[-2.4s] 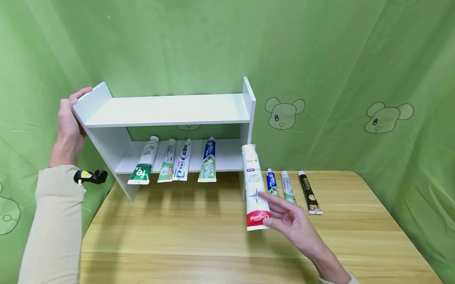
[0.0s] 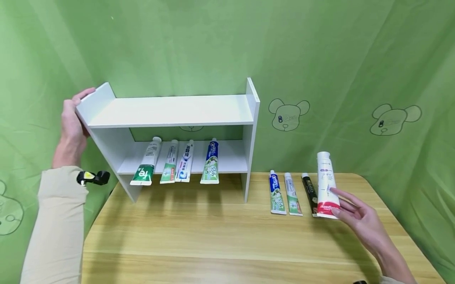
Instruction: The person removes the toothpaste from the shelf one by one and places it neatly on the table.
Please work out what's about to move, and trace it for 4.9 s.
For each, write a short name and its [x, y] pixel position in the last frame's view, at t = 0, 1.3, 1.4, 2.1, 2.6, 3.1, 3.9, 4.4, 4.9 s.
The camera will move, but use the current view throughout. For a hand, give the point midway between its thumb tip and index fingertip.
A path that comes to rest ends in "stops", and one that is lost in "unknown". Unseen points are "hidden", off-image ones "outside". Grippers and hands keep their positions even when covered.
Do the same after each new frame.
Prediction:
white and red Colgate toothpaste tube: [326, 186] [336, 194] [337, 195] [334, 195] [332, 196] [336, 196] stops
right hand: [342, 199] [355, 204] [354, 204] [351, 204] [351, 205] [355, 204] [359, 199] [352, 201] [342, 203]

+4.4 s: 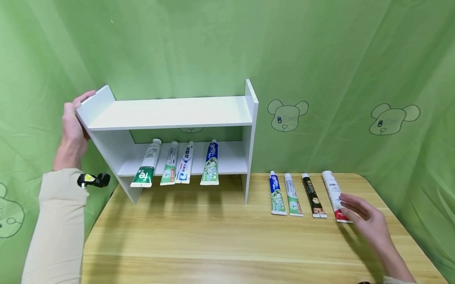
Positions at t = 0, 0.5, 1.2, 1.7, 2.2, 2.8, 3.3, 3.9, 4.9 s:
right hand: [351, 201] [342, 202] [328, 199] [316, 199] [304, 197] [288, 196] [274, 196] [260, 194] [242, 183]

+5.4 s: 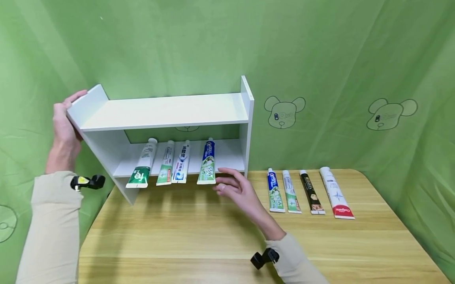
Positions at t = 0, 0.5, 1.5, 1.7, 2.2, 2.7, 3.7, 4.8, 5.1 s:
blue and green Crest toothpaste tube: [208, 162] [208, 162] [209, 162] [209, 162] [208, 167] [209, 171] [209, 181] [212, 191] [214, 194]
right hand: [231, 176] [225, 173] [222, 170] [222, 172] [223, 178] [223, 182] [223, 190] [227, 199] [228, 203]

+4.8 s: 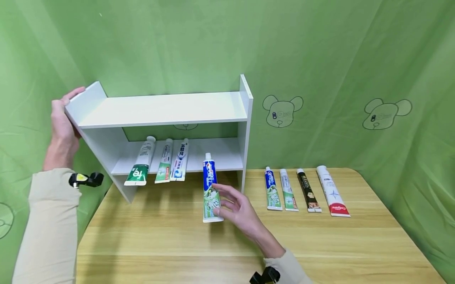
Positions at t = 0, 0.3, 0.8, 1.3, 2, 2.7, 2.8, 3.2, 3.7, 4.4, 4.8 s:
blue and green Crest toothpaste tube: [211, 189] [212, 192] [217, 197] [225, 203] [241, 214] [256, 222] [258, 224] [265, 230] [272, 237] [276, 241] [278, 241]
right hand: [225, 197] [226, 200] [231, 205] [239, 213] [255, 223] [269, 229] [271, 230] [278, 234] [284, 240] [287, 244] [291, 244]

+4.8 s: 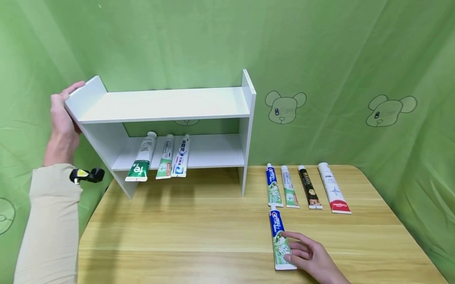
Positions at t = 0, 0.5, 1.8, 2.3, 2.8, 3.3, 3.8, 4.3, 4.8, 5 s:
right hand: [292, 241] [292, 244] [295, 239] [293, 230] [278, 227] [268, 223] [256, 214] [243, 207] [232, 199] [227, 194]

